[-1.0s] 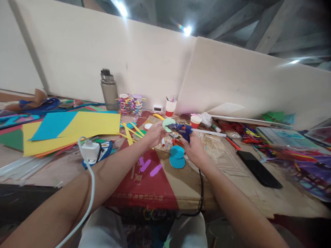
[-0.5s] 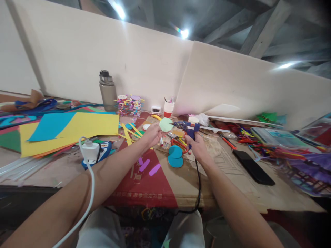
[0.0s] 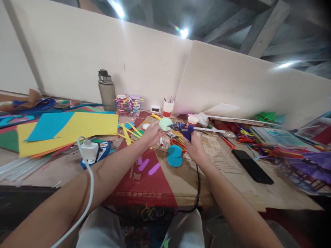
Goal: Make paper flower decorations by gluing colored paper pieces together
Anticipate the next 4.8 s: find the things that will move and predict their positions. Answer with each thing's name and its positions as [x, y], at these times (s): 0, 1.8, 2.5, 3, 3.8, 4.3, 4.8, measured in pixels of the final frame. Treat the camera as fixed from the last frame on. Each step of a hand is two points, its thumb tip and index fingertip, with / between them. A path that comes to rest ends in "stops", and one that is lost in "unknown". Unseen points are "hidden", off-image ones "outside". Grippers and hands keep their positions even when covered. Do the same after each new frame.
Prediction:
blue hot glue gun: [185, 130] [212, 137] [212, 143] stops
blue paper circle: [175, 151] [175, 151] [174, 151] [173, 127] [171, 129] [172, 130] [175, 134]
left hand: [166, 129]/[169, 120] [162, 128]/[163, 115] [161, 127]/[161, 115] [170, 130]/[172, 124] [170, 132]/[172, 127] [174, 130]/[174, 126] [176, 135]/[173, 136]
right hand: [183, 136]/[182, 132] [209, 139]/[211, 141] [172, 158]/[175, 150] [171, 133]/[175, 120] [170, 135]/[172, 122] [179, 128]/[177, 128] [177, 133]/[177, 135]

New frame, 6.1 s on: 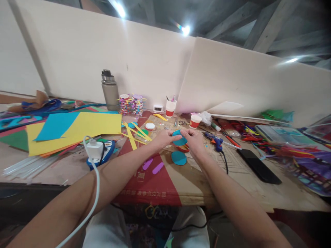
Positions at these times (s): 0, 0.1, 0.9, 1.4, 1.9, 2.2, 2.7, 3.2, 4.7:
blue paper circle: [179, 138] [178, 137] [156, 121] [177, 131] hidden hidden hidden hidden hidden
blue paper circle: [179, 158] [179, 158] [186, 132] [182, 133] [178, 133] [180, 136] [159, 127] [130, 140] [123, 142]
left hand: [183, 138]/[180, 141] [182, 136]/[179, 138] [159, 120]/[158, 119] [173, 124]/[184, 128] [179, 131]/[179, 131] [179, 130]/[180, 134] [200, 184]/[188, 177] [201, 215]/[194, 203] [176, 126]/[172, 135]
right hand: [179, 131]/[181, 135] [181, 129]/[180, 134] [184, 140]/[187, 124] [177, 139]/[181, 124] [175, 140]/[178, 124] [182, 133]/[181, 128] [163, 126]/[164, 122] [134, 137]/[132, 134] [176, 137]/[176, 138]

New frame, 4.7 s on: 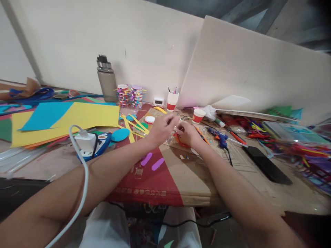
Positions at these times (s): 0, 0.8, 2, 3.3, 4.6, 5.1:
small white strip: [176, 127] [170, 123] [177, 117] [177, 118] hidden hidden
left hand: [178, 118]/[174, 128] [168, 129]/[163, 133] [171, 119]/[169, 124] [171, 114]/[172, 116] [150, 101]/[150, 100] [148, 101]/[149, 100]
right hand: [177, 131]/[177, 132] [182, 121]/[184, 121] [189, 115]/[190, 116] [185, 116]/[186, 116] [173, 87]/[176, 88] [173, 90]/[177, 86]

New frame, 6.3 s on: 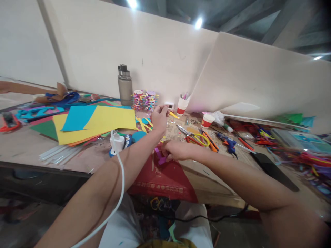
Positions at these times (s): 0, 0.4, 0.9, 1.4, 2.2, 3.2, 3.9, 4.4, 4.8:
purple paper strips: [162, 158] [159, 153] [156, 154] [185, 121] [183, 122] [190, 96] hidden hidden hidden
left hand: [167, 108]/[169, 108] [167, 107]/[168, 106] [168, 106]/[169, 106] [179, 113]/[181, 120] [183, 122]/[181, 124] [180, 120]/[181, 120] [192, 129]/[196, 131] [178, 114]/[180, 114] [183, 120]/[182, 121]
right hand: [167, 162]/[167, 159] [160, 156]/[159, 150] [159, 159]/[157, 151] [185, 124]/[183, 123] [178, 129]/[177, 116] [193, 98]/[192, 96] [184, 99]/[181, 98] [193, 138]/[192, 134] [191, 137]/[193, 133]

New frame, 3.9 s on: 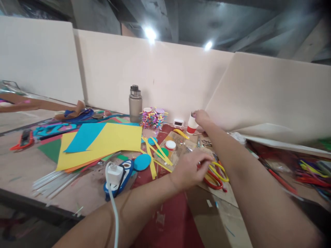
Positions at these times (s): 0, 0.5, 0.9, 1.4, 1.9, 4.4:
red and yellow scissors: [214, 174] [208, 172] [211, 172] [188, 172] hidden [185, 179]
left hand: [209, 162]/[214, 165] [191, 140]/[192, 139] [196, 146]/[195, 147] [189, 148]/[189, 151] unknown
right hand: [196, 117]/[193, 115] [208, 167]/[207, 162] [207, 167]/[209, 161] [213, 165]/[211, 163] [225, 173]/[228, 172] unknown

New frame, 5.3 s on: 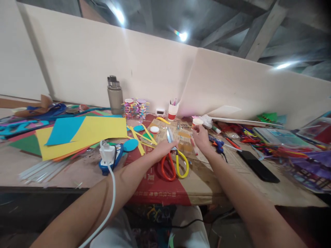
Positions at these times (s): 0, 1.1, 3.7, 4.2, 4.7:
red and yellow scissors: [173, 160] [183, 171] stops
yellow paper strips: [148, 136] [148, 136] [148, 136] [147, 138] [162, 122]
left hand: [177, 141]/[175, 144] [182, 149]/[174, 156] [192, 167]/[181, 168] [191, 162]/[179, 165] [163, 122]/[169, 133]
right hand: [194, 131]/[192, 129] [186, 139]/[185, 139] unknown

